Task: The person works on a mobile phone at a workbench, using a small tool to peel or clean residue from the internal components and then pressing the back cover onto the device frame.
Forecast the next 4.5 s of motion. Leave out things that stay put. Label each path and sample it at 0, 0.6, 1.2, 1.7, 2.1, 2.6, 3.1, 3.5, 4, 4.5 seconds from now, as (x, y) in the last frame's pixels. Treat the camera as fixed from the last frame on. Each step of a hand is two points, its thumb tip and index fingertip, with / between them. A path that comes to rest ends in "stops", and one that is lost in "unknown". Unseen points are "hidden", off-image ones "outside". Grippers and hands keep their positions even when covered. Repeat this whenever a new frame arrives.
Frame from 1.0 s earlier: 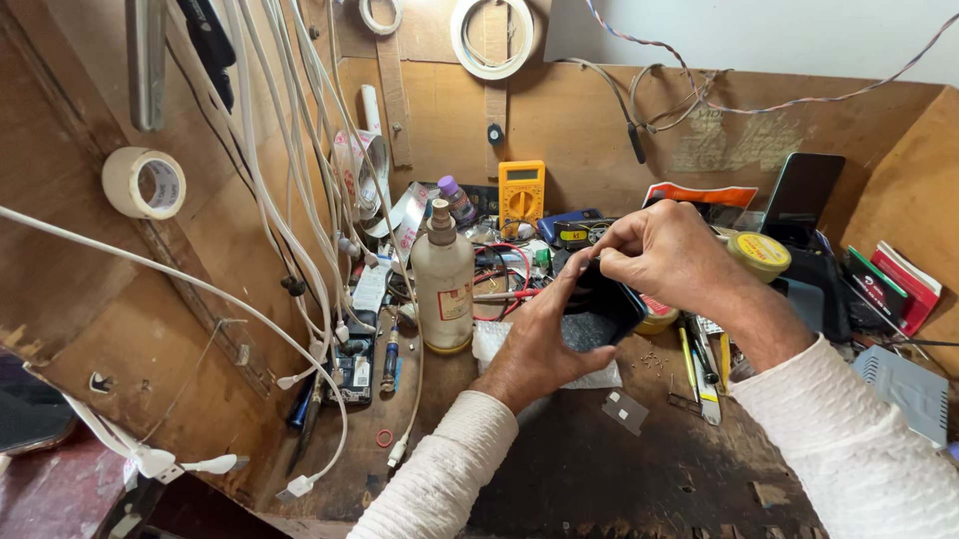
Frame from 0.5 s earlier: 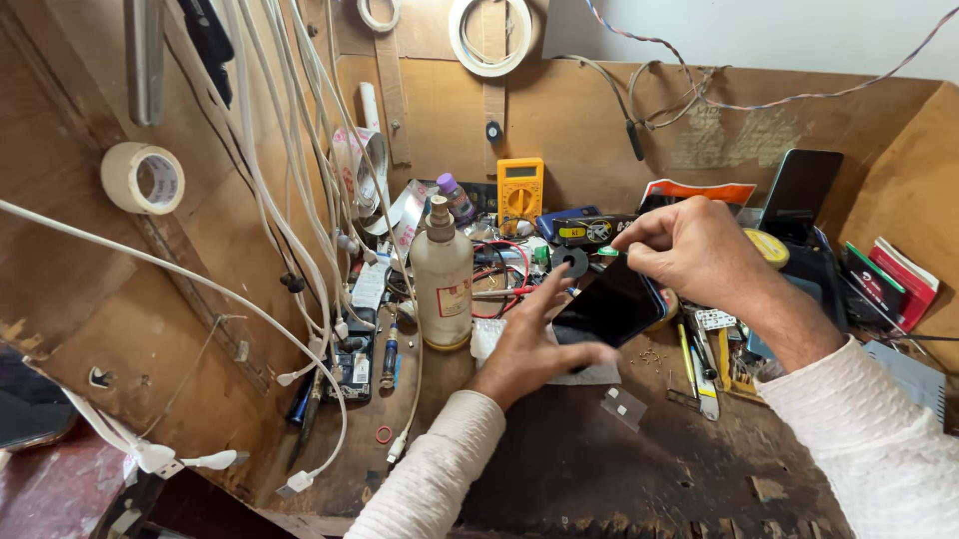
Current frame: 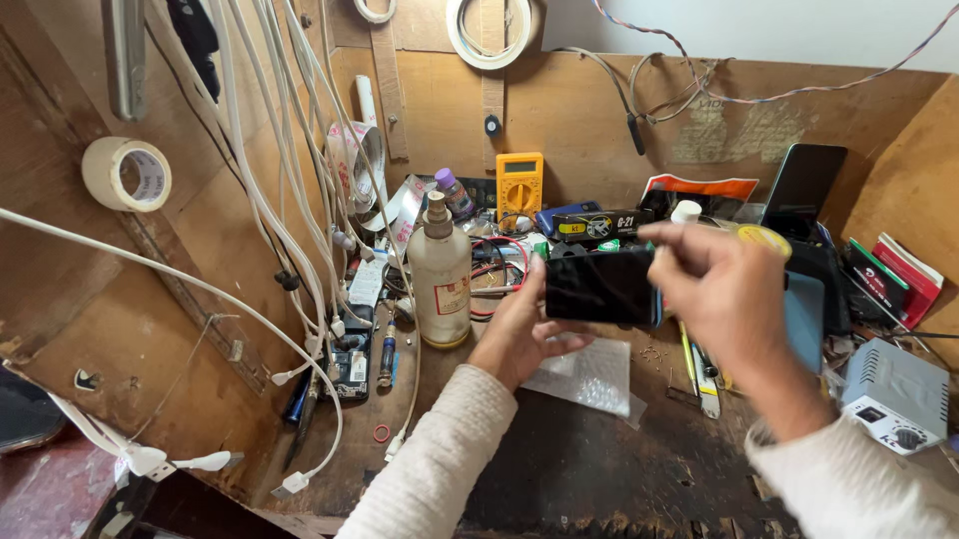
blue-edged smartphone with black screen: (601, 287) (587, 340) stops
left hand: (536, 264)/(570, 289) (544, 265)/(552, 275) (543, 268)/(552, 272) (542, 267)/(552, 269) (542, 269)/(554, 269) stops
right hand: (661, 254)/(648, 232) (639, 389)/(640, 362) (630, 392)/(629, 367) (618, 378)/(619, 352) (611, 370)/(612, 351) (608, 361)/(608, 343) (595, 339)/(597, 332) (583, 322)/(587, 314) (576, 310)/(579, 305) (571, 302)/(576, 294)

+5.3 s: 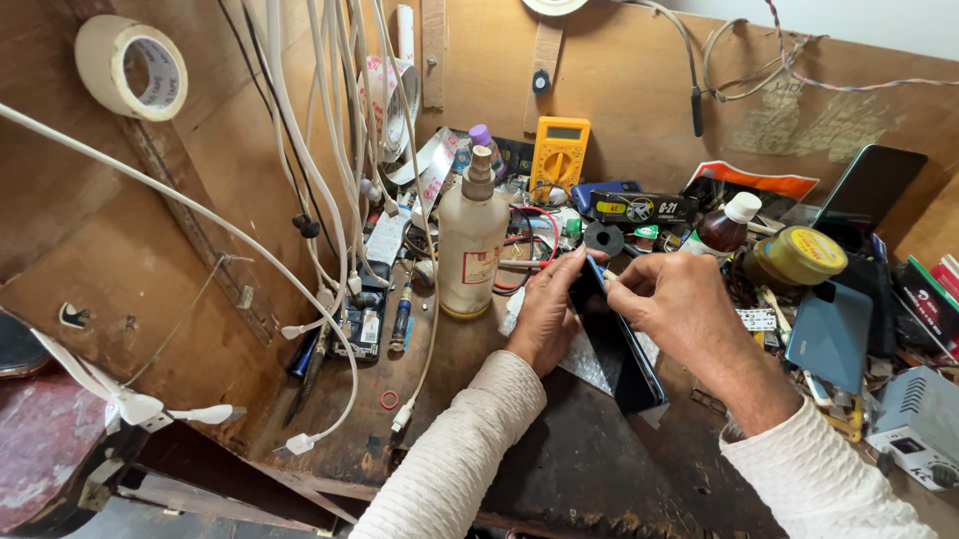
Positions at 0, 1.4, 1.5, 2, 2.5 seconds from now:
right hand: (613, 287)/(618, 282) (590, 261)/(595, 259) (588, 259)/(594, 253) (587, 256)/(604, 246) (615, 250)/(619, 239)

